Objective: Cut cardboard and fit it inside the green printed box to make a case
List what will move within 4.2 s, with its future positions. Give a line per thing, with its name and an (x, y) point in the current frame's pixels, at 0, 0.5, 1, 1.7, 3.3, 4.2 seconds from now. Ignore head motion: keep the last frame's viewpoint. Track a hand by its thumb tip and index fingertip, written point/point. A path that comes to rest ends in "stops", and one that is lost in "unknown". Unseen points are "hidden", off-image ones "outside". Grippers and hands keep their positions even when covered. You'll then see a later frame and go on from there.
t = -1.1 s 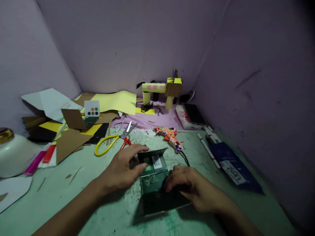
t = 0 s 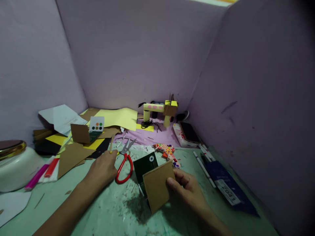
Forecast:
folded cardboard piece, green inside with barcode label: (155, 182) (155, 190) (154, 188) (156, 188) (155, 173) (154, 178)
scissors with red and yellow handles: (123, 159) (123, 159) (123, 159) (113, 158) hidden hidden
left hand: (111, 164)/(117, 157) (132, 159)/(135, 158) (109, 167)/(115, 160) (114, 165)/(114, 152) unknown
right hand: (167, 179)/(164, 182) (165, 187)/(164, 187) (166, 187)/(158, 189) (165, 188)/(157, 187) (166, 173)/(161, 176) (166, 174)/(162, 180)

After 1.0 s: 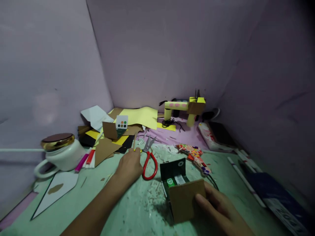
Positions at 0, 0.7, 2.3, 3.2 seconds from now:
folded cardboard piece, green inside with barcode label: (181, 191) (183, 191) (182, 176) (181, 180)
scissors with red and yellow handles: (147, 156) (139, 155) hidden hidden
left hand: (135, 162)/(139, 156) (139, 161)/(138, 149) unknown
right hand: (197, 193)/(186, 192) (195, 193)/(185, 190) (197, 177)/(190, 180) (197, 179)/(192, 184)

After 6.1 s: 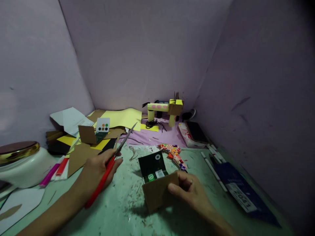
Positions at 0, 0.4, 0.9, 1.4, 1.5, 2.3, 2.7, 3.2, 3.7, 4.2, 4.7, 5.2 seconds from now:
folded cardboard piece, green inside with barcode label: (157, 182) (160, 189) (173, 196) (181, 199) (180, 199) (158, 188) (160, 186) (157, 186) (160, 190) (162, 190) (159, 192) (159, 188)
scissors with red and yellow handles: (112, 162) (125, 160) (129, 168) (129, 180) (130, 179) (118, 163) stops
left hand: (123, 159)/(122, 159) (134, 156)/(133, 158) (132, 169)/(137, 158) (133, 185)/(142, 179) (131, 182)/(140, 173) (128, 202)/(146, 198) (149, 182)/(144, 191) (148, 181)/(144, 185) (156, 181)/(155, 184) (158, 182)/(158, 182) (152, 176)/(147, 188) (153, 173)/(148, 186)
right hand: (169, 185)/(167, 189) (178, 157)/(178, 154) (158, 160)/(159, 163) (169, 162)/(168, 162) (168, 161)/(169, 162) (168, 196)/(160, 195) (176, 180)/(166, 160) (164, 184)/(160, 165) (159, 183)/(159, 176) (160, 179)/(161, 180) (164, 172)/(163, 184) (163, 177)/(160, 179)

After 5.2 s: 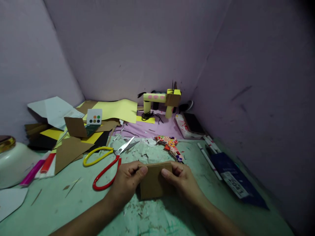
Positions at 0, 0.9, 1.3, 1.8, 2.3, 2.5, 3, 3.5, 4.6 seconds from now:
folded cardboard piece, green inside with barcode label: (156, 182) (155, 182) (154, 167) (155, 172) (153, 172) (154, 173) (154, 173) (153, 172) (162, 170)
left hand: (149, 166)/(144, 180) (152, 175)/(149, 182) (150, 164)/(148, 163) (130, 182)/(151, 163) (140, 163)/(148, 155) (140, 165)/(149, 158) (138, 169)/(149, 156) (141, 160)/(145, 164) (134, 155)/(137, 151)
right hand: (161, 171)/(157, 172) (165, 165)/(161, 176) (161, 170)/(163, 150) (168, 184)/(166, 184) (162, 165)/(165, 161) (159, 163)/(165, 150) (160, 164)/(160, 156) (159, 165)/(161, 156) (174, 159)/(175, 155)

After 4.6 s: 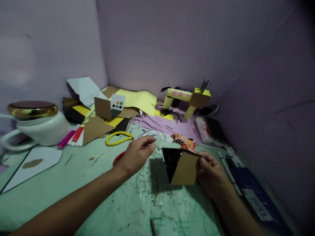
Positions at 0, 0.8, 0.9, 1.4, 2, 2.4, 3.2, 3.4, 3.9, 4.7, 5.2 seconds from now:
folded cardboard piece, green inside with barcode label: (181, 167) (175, 175) (171, 173) (171, 174) (172, 169) (171, 168) (176, 172) (175, 173) (168, 166) (170, 174) (170, 174)
left hand: (157, 146)/(157, 142) (161, 169)/(170, 156) (160, 163)/(167, 157) (163, 164)/(171, 158) (173, 171)/(167, 158) (173, 170)/(167, 158) (161, 173)/(172, 156) (165, 176)/(175, 158) (162, 148)/(154, 159) (162, 166)/(173, 163) (162, 165)/(173, 161)
right hand: (199, 159)/(196, 155) (175, 173)/(184, 150) (178, 171)/(184, 149) (176, 169)/(168, 161) (179, 165)/(176, 159) (180, 170)/(176, 165) (187, 153)/(172, 161) (190, 154)/(171, 159) (178, 165)/(176, 152) (183, 171)/(186, 180) (185, 167)/(182, 172)

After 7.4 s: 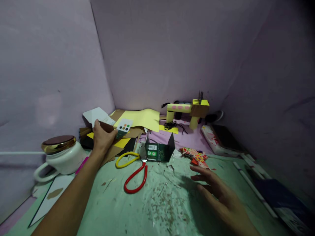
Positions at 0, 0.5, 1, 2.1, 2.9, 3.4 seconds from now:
folded cardboard piece, green inside with coloured dots: (114, 130) (142, 152) (205, 203) (205, 216) outside (201, 214)
right hand: (198, 184)/(193, 169) (224, 212)/(198, 162) (204, 175)/(194, 169) (221, 165)/(213, 180) (202, 223)/(191, 219) (215, 213)/(201, 204)

